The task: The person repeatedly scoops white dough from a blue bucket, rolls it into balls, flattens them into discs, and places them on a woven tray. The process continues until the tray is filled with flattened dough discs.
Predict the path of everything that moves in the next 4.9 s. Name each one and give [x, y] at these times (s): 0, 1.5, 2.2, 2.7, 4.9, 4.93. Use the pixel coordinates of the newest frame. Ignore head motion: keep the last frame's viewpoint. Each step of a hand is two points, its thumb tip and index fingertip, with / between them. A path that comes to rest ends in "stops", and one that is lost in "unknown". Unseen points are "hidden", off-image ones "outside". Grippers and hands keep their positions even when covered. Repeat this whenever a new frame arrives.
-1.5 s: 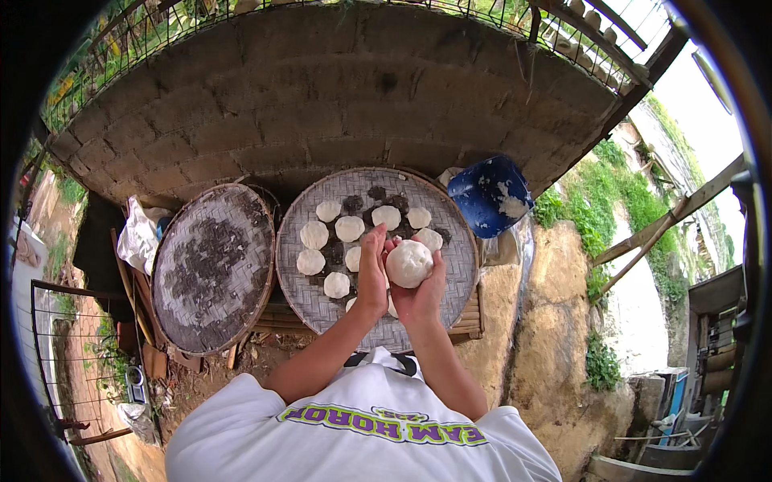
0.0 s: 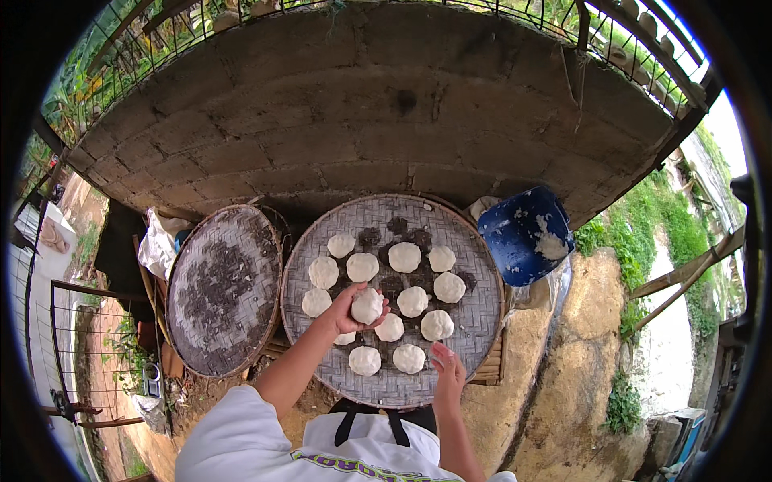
white dough ball: [367, 306] [372, 235] stops
white dough ball: [550, 246] [562, 254] [562, 260] [546, 254] [529, 256] [529, 256]
left hand: [365, 281]/[379, 290] [511, 282]/[509, 266] [512, 291]/[510, 275] [514, 293]/[510, 276] [531, 246]/[531, 245] [530, 246]/[531, 246]
right hand: [447, 355]/[437, 346] [541, 244]/[543, 240] [544, 260]/[548, 246] [545, 253]/[560, 249] [536, 259]/[538, 258] [536, 259]/[537, 258]

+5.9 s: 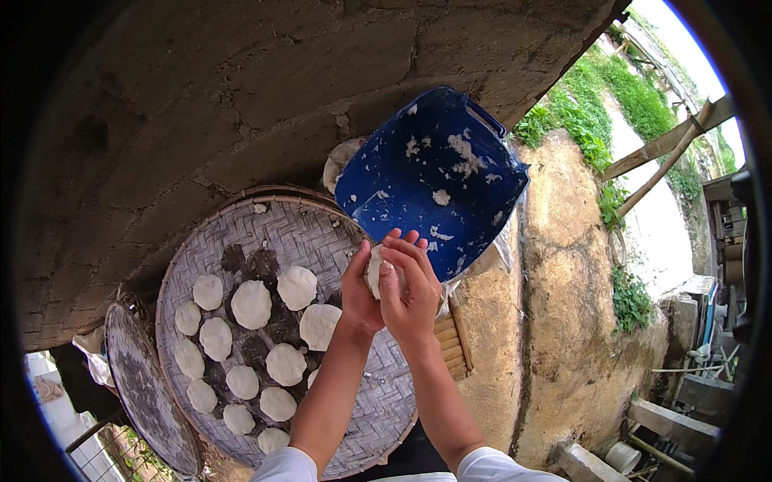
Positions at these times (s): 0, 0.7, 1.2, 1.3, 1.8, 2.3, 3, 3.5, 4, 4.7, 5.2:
white dough ball: [378, 271] [366, 300] [379, 310] [380, 312] [379, 314] [429, 330] [448, 314] [431, 330] [364, 335] [301, 356] [298, 369]
left hand: [363, 241]/[398, 231] [343, 282]/[355, 278] [354, 294]/[368, 289] [355, 296]/[369, 292] [354, 300]/[368, 294] [412, 310]/[429, 305] [430, 297]/[450, 289] [407, 312]/[430, 301] [315, 325]/[341, 313] [232, 356]/[253, 324] [226, 340]/[264, 316]
right hand: [387, 266]/[386, 253] [406, 237]/[413, 220] [441, 248]/[442, 240] [439, 263]/[439, 255] [497, 201]/[492, 197] [478, 249]/[476, 245] [478, 285]/[467, 276] [449, 285]/[438, 281] [356, 343]/[344, 314] [276, 365]/[263, 343] [256, 381]/[253, 337]

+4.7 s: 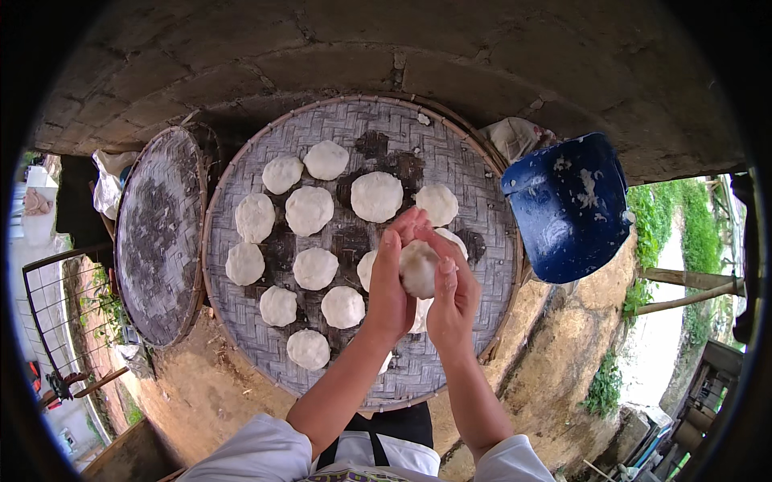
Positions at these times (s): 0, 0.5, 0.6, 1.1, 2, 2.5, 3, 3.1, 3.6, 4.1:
white dough ball: [419, 269] [408, 280] [424, 266] [398, 260] [388, 148] [377, 151] [382, 148] [383, 148] [382, 150] [388, 155]
left hand: [385, 232]/[417, 212] [375, 213]/[419, 212] [361, 210]/[398, 201] [356, 195]/[408, 191] [382, 121]/[389, 127] [197, 266]/[191, 259] [213, 282]/[213, 285] [210, 283]/[211, 283] stops
right hand: [454, 262]/[429, 236] [444, 268]/[431, 225] [462, 243]/[433, 215] [435, 246]/[418, 221] [402, 136]/[391, 137] [515, 316]/[521, 307] [507, 321]/[512, 320] [509, 322]/[515, 320] [507, 332]/[513, 328] [510, 337]/[510, 334]

